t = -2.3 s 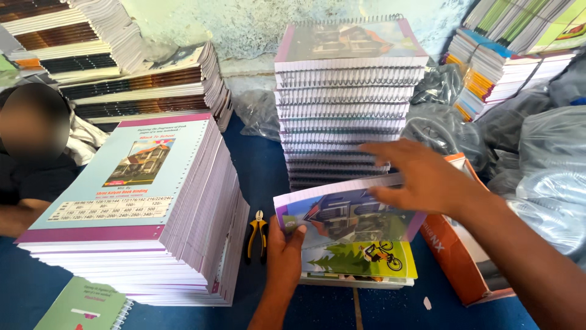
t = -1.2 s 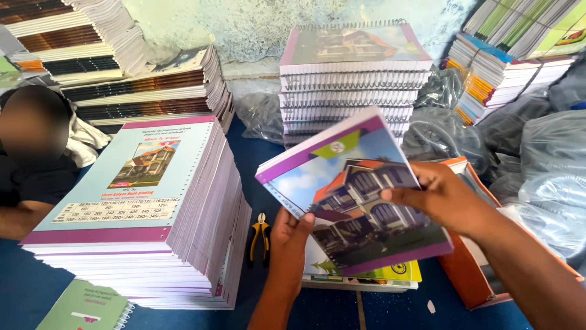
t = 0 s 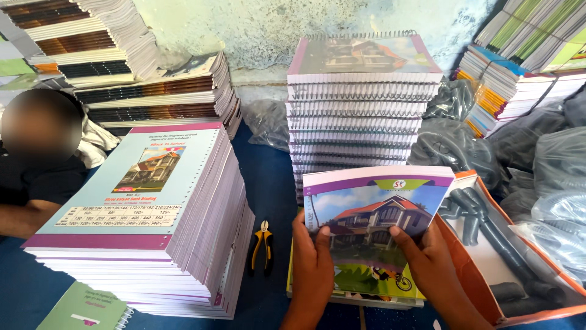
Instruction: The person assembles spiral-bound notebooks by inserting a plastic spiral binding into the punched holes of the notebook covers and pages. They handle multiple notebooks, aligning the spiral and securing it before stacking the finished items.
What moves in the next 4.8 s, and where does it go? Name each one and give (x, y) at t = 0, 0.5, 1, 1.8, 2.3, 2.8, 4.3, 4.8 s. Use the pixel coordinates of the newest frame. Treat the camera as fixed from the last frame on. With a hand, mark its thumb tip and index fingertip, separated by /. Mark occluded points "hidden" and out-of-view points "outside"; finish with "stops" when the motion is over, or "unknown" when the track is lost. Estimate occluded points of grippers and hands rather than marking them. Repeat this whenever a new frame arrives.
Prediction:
unbound purple notebook with house cover: (371, 220) (371, 222) (370, 236) (371, 260) (364, 261) (365, 258) (363, 253) (363, 253)
gray plastic spiral coil: hidden hidden hidden hidden hidden hidden (482, 245) (400, 305)
left hand: (323, 225)/(314, 209) (328, 225)/(320, 219) (351, 264)/(342, 252) (366, 292)/(362, 290) (365, 292)/(362, 290) unknown
right hand: (395, 229)/(398, 215) (398, 229)/(399, 214) (378, 206)/(376, 185) (357, 229)/(344, 209) (355, 236)/(345, 223) (361, 222)/(355, 211) (496, 251)/(492, 225) (414, 316)/(398, 270)

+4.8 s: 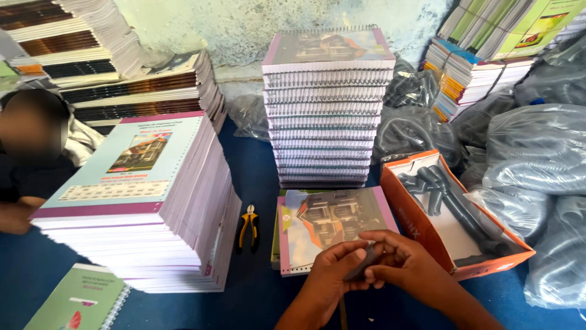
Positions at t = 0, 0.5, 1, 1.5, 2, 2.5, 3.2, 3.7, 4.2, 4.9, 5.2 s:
gray plastic spiral coil: (363, 261) (353, 265) (326, 265) (313, 270) (303, 269) (271, 260) (273, 257) (309, 267) (313, 269) (310, 268) (317, 261)
left hand: (358, 251)/(366, 248) (350, 257)/(353, 249) (316, 256)/(319, 249) (298, 268)/(311, 267) (285, 255)/(296, 260) (235, 254)/(239, 257) (202, 265)/(204, 264) (295, 264)/(305, 270) (309, 273)/(313, 266) (315, 278)/(310, 268) (317, 274)/(303, 252)
right hand: (374, 269)/(363, 234) (366, 261)/(360, 259) (368, 239)/(365, 241) (349, 240)/(345, 246) (339, 248)/(340, 252) (384, 236)/(382, 237) (414, 228)/(414, 229) (339, 242)/(339, 248) (323, 274)/(323, 265) (318, 273)/(316, 259) (327, 264)/(327, 263)

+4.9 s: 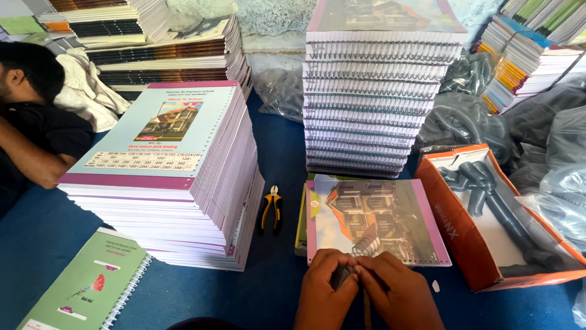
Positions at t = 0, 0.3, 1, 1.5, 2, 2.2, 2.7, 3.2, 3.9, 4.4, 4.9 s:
gray plastic spiral coil: (352, 264) (359, 256) (356, 261) (368, 241) (366, 249) (368, 244) (362, 246) (360, 252) (381, 254) (379, 244) (377, 246)
left hand: (357, 275)/(352, 263) (361, 272)/(343, 244) (328, 276)/(339, 263) (297, 262)/(294, 247) (352, 268)/(355, 262) (351, 265)/(354, 258) (355, 265)/(353, 260) (357, 269)/(351, 252) (346, 273)/(347, 265) (290, 258)/(294, 259) (316, 256)/(321, 257)
right hand: (360, 270)/(358, 255) (370, 260)/(368, 258) (420, 236)/(411, 237) (460, 228)/(455, 230) (381, 251)/(377, 248) (383, 245)/(378, 243) (359, 267)/(357, 253) (359, 264)/(360, 259) (429, 231)/(422, 235) (486, 222)/(483, 226) (447, 225)/(441, 227)

